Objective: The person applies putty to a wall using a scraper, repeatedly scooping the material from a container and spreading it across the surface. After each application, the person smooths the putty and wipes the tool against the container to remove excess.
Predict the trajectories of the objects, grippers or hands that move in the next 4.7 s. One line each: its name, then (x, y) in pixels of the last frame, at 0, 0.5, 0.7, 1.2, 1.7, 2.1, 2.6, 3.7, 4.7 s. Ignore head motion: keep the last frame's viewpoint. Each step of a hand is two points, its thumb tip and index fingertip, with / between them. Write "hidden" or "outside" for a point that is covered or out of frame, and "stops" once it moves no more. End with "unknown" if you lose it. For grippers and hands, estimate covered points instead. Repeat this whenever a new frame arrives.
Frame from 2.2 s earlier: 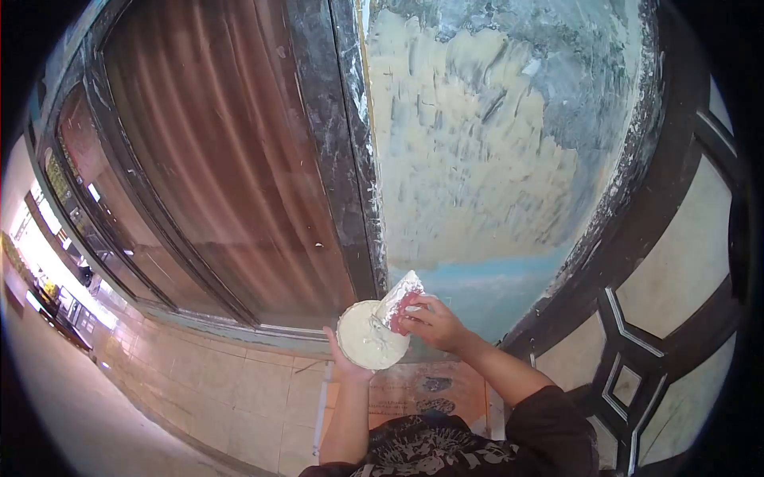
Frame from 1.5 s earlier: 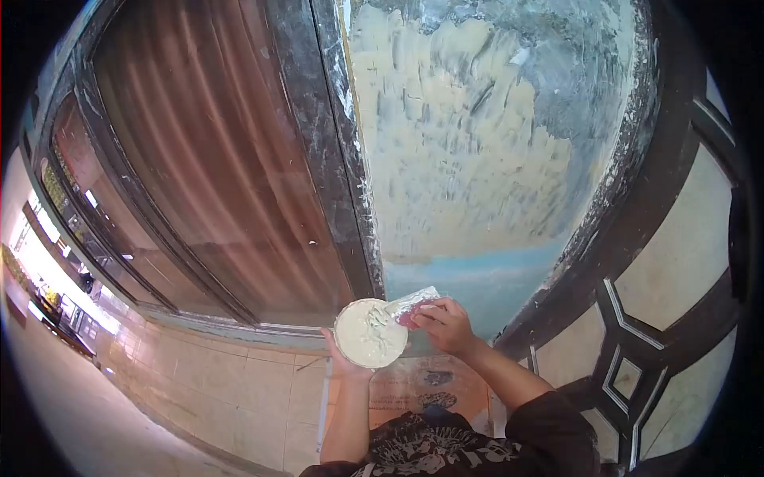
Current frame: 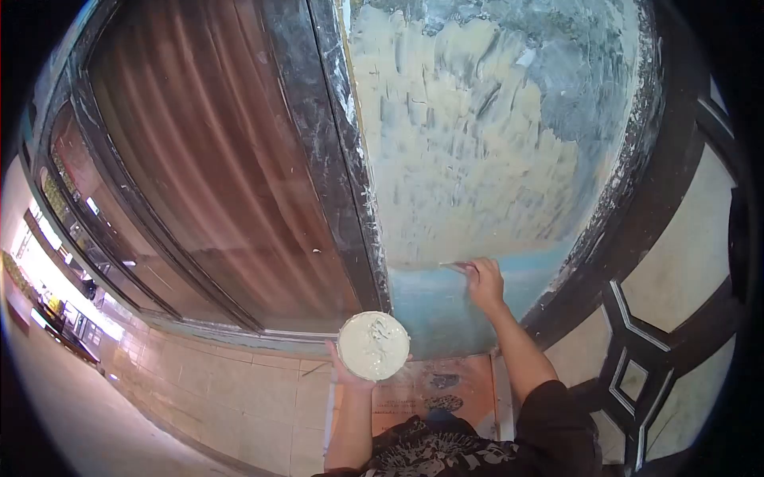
round putty container: (374, 346) (371, 344) (371, 342) (374, 343) (377, 346) (383, 343) (395, 349) (417, 328) (433, 325)
red putty scraper: (458, 267) (458, 274) (457, 265) (458, 263) (457, 276) (459, 273) (456, 270) (468, 266) (467, 281)
left hand: (325, 342)/(360, 320) (322, 341)/(359, 318) (321, 338)/(360, 313) (325, 340)/(366, 315) (327, 342)/(369, 315) (329, 346)/(368, 313) (340, 354)/(377, 321) (366, 329)/(404, 298) (381, 321)/(420, 295)
right hand: (470, 270)/(469, 263) (468, 271)/(468, 265) (467, 267)/(467, 262) (470, 264)/(469, 259) (468, 273)/(468, 268) (466, 273)/(465, 268) (466, 272)/(461, 267) (486, 268)/(480, 262) (484, 301)/(475, 293)

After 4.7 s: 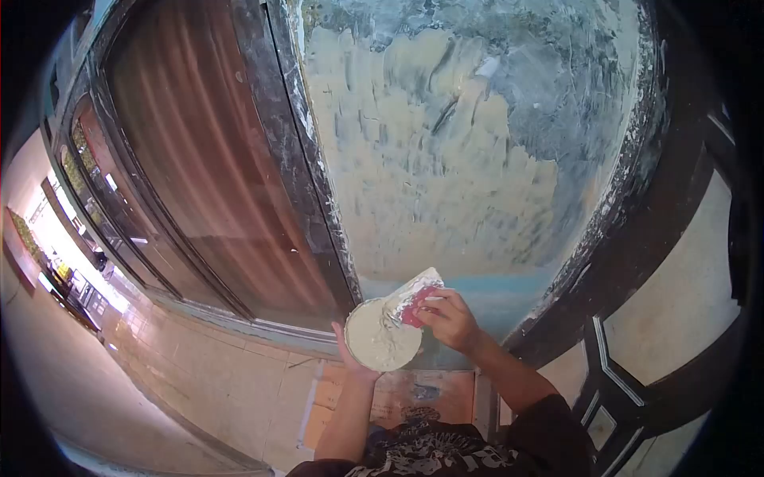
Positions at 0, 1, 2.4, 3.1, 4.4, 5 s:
round putty container: (382, 335) (364, 342) (366, 342) (369, 330) (370, 332) (378, 337)
red putty scraper: (414, 298) (436, 277) (438, 284) (421, 300) (424, 306) (412, 300)
left hand: (331, 323)/(375, 305) (316, 334)/(357, 312) (318, 335)/(360, 313) (316, 330)/(358, 304) (313, 330)/(366, 301) (324, 330)/(369, 306)
right hand: (432, 320)/(419, 312) (448, 281)/(447, 276) (448, 288)/(444, 282) (435, 326)/(423, 325) (438, 323)/(426, 317) (428, 317)/(417, 309)

